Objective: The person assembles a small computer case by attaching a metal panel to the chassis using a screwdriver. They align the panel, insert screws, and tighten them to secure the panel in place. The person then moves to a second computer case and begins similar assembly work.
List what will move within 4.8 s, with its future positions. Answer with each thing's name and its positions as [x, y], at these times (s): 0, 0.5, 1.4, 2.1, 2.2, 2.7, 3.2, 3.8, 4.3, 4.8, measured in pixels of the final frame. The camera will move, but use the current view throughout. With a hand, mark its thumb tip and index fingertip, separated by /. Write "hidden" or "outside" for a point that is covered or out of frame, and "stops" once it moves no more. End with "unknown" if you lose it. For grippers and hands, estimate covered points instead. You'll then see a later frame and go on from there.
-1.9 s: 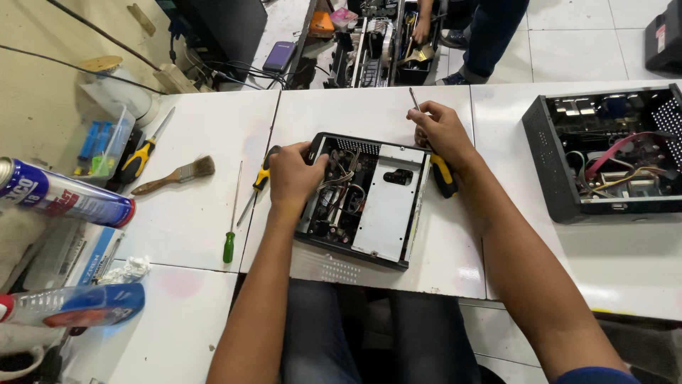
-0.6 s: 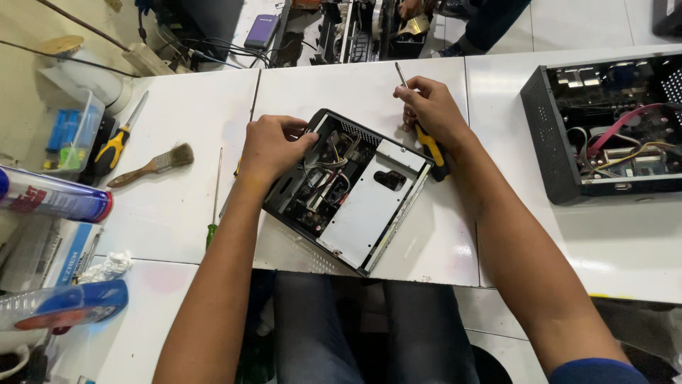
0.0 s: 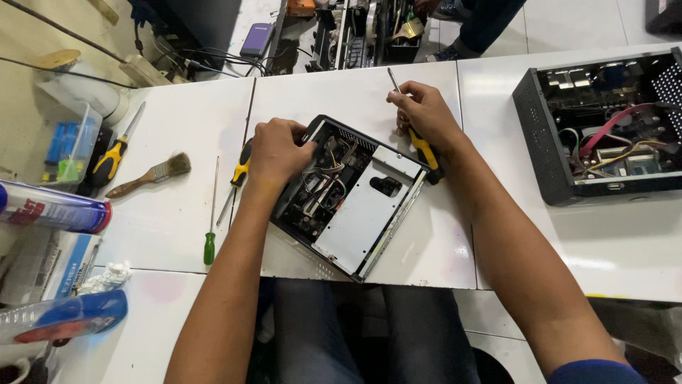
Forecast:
black computer case with silver metal panel: [348, 197] [341, 205] [363, 193] [357, 194] [356, 195] [360, 195] [359, 193] [360, 195] [360, 194] [364, 198]
large yellow and black screwdriver: [418, 143] [418, 145] [402, 160] [389, 162] [389, 162] [395, 160] [389, 161] [391, 158] [387, 158] [395, 159]
left hand: [312, 143]/[306, 131] [326, 144]/[328, 127] [332, 138]/[325, 125] stops
right hand: [390, 94]/[389, 101] [394, 103]/[387, 102] [405, 176]/[410, 154] [387, 173]/[399, 152] [394, 184]/[401, 155] [404, 176]/[407, 156] [396, 178]/[396, 153] [394, 171]/[395, 153] [389, 173]/[398, 151] [393, 177]/[402, 160]

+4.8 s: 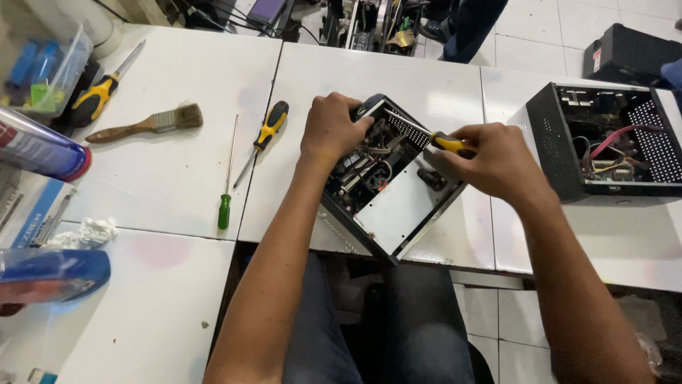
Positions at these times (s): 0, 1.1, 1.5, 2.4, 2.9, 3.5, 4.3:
black computer case with silver metal panel: [390, 179] [383, 175] [375, 171] [381, 163] [382, 163] [383, 163] [385, 172]
large yellow and black screwdriver: [443, 141] [441, 111] [442, 110] [444, 108] [447, 106] [452, 109] [481, 138]
thin green-handled screwdriver: [225, 203] [225, 203] [225, 203] [225, 203] [225, 203] [225, 203] [208, 216]
left hand: [370, 118]/[363, 105] [325, 140]/[331, 115] [318, 129]/[319, 97] [424, 234]/[423, 170] [423, 223]/[417, 174] [420, 231]/[423, 181] [254, 167]/[251, 152]
right hand: [442, 157]/[447, 143] [432, 122]/[441, 110] [433, 121]/[440, 109] [434, 118]/[442, 108] [438, 116]/[444, 106] [438, 116]/[445, 118] [442, 148]/[460, 149]

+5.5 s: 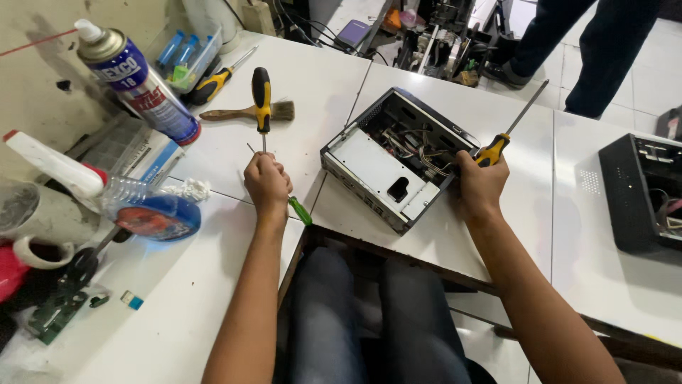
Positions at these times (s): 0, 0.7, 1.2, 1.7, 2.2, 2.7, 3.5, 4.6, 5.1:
black computer case with silver metal panel: [399, 160] [311, 144] [325, 137] [343, 112] [301, 106] [294, 104] [295, 103] [316, 112] [315, 116]
large yellow and black screwdriver: [497, 146] [397, 120] [415, 116] [428, 90] [383, 85] [376, 86] [421, 144] [435, 131] [435, 133]
smaller yellow and black screwdriver: [262, 115] [230, 125] [289, 131] [327, 137] [353, 158] [353, 171] [408, 158] [424, 144] [428, 146]
thin green-handled screwdriver: [296, 206] [275, 229] [285, 239] [293, 246] [296, 249] [301, 243] hidden [352, 167] [352, 167]
left hand: [270, 161]/[279, 163] [257, 169]/[246, 187] [311, 175]/[287, 182] [326, 173]/[307, 184] [342, 186]/[317, 191] [335, 179]/[313, 194] [390, 167]/[397, 151] [272, 115]/[241, 99] [255, 108]/[257, 117]
right hand: [458, 158]/[473, 156] [363, 131]/[377, 129] [382, 126]/[400, 125] [402, 106]/[416, 99] [357, 87]/[371, 93] [355, 85]/[362, 103] [417, 153]/[419, 140] [418, 152]/[431, 137] [418, 154]/[433, 139]

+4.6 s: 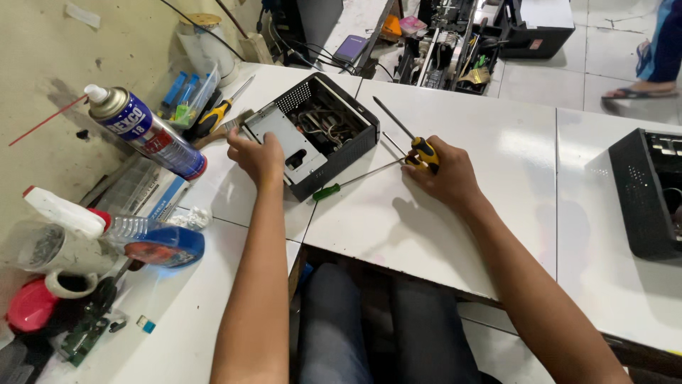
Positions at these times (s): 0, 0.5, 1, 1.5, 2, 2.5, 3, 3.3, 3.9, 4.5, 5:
black computer case with silver metal panel: [310, 135] [312, 138] [287, 105] [271, 108] [262, 87] [259, 106] stops
black computer case with exposed motherboard and pink cable: [650, 194] [650, 194] [650, 194] [650, 194] [650, 194] [650, 194] [650, 194] [650, 194] [653, 181] [470, 212] [451, 205]
large yellow and black screwdriver: [421, 147] [423, 149] [429, 146] [431, 147] [434, 147] [437, 147] [476, 173] [542, 193] [573, 220] [581, 201] [527, 197]
smaller yellow and black screwdriver: [410, 161] [415, 163] [416, 161] [415, 162] [417, 160] [423, 162] [447, 185] [455, 187] [416, 181] [378, 171] [383, 156]
thin green-handled screwdriver: [331, 190] [331, 190] [331, 190] [331, 190] [331, 190] [331, 190] [408, 184] [462, 180] [423, 183] [383, 186] [381, 196]
left hand: [267, 143]/[239, 131] [254, 137]/[257, 144] [230, 104]/[207, 91] [282, 150]/[214, 141] [279, 125]/[218, 123] [327, 174]/[289, 147] [455, 188]/[441, 180] [461, 199]/[448, 177] [418, 199]/[408, 172] [406, 180]/[389, 176] [408, 162]/[391, 159]
right hand: [407, 169]/[418, 154] [407, 170]/[420, 155] [409, 169]/[420, 153] [408, 168]/[422, 153] [410, 169]/[424, 151] [420, 169]/[428, 155] [463, 187]/[470, 189] [544, 200]/[553, 204] [593, 230]/[596, 229] [535, 201]/[545, 219] [500, 202]/[514, 206]

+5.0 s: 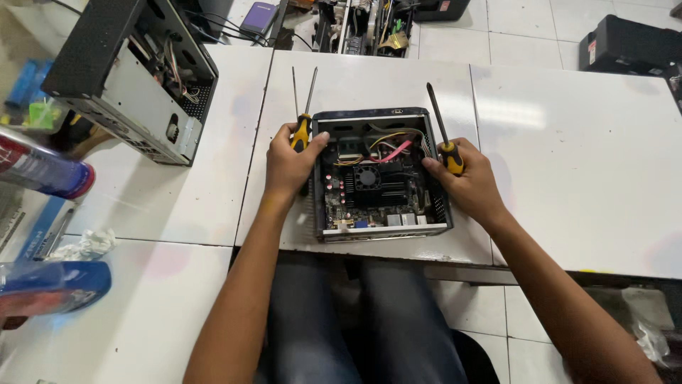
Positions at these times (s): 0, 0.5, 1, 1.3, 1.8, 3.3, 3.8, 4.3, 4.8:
black computer case with exposed motherboard and pink cable: [380, 174] [378, 175] [372, 176] [370, 176] stops
large yellow and black screwdriver: [450, 154] [430, 116] [364, 103] [356, 102] [348, 101] [330, 94] [316, 100] [328, 83] [328, 87]
thin green-handled screwdriver: [303, 176] [298, 170] [285, 169] [282, 165] [282, 166] [281, 160] [279, 155] stops
left hand: [329, 135]/[312, 133] [327, 147]/[316, 128] [319, 141]/[318, 134] [309, 133]/[317, 132] stops
right hand: [426, 163]/[439, 165] [439, 141]/[451, 110] [377, 112]/[371, 87] [365, 111]/[362, 89] [353, 110]/[353, 89] [312, 66]/[325, 54] [317, 62]/[338, 52] [327, 46]/[346, 34] [323, 50]/[344, 40]

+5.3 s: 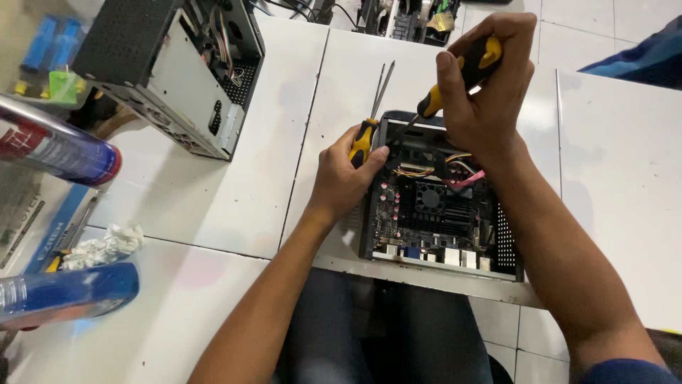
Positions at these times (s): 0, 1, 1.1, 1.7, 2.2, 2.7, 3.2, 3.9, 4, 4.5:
black computer case with exposed motherboard and pink cable: [440, 197] [435, 201] [436, 199] [428, 206] [426, 206] [432, 199] [426, 206] [428, 206] [427, 207] [437, 200]
large yellow and black screwdriver: [436, 99] [417, 89] [426, 89] [397, 100] [409, 101] [420, 99] [412, 105] [415, 103] [414, 105] [424, 104]
left hand: [386, 148]/[385, 140] [384, 149]/[382, 140] [386, 149]/[384, 134] [383, 148]/[380, 130] [382, 148]/[380, 131] [384, 149]/[377, 126] [381, 149]/[377, 132] [382, 148]/[378, 132] [383, 148]/[379, 134] [383, 150]/[381, 127]
right hand: [445, 51]/[476, 37] [452, 88]/[426, 59] [456, 83]/[447, 58] [428, 85]/[440, 78] [430, 103]/[452, 80] [435, 107]/[432, 87] [422, 110]/[429, 104] [399, 116]/[449, 99] [406, 111]/[454, 101] [439, 90]/[436, 79]

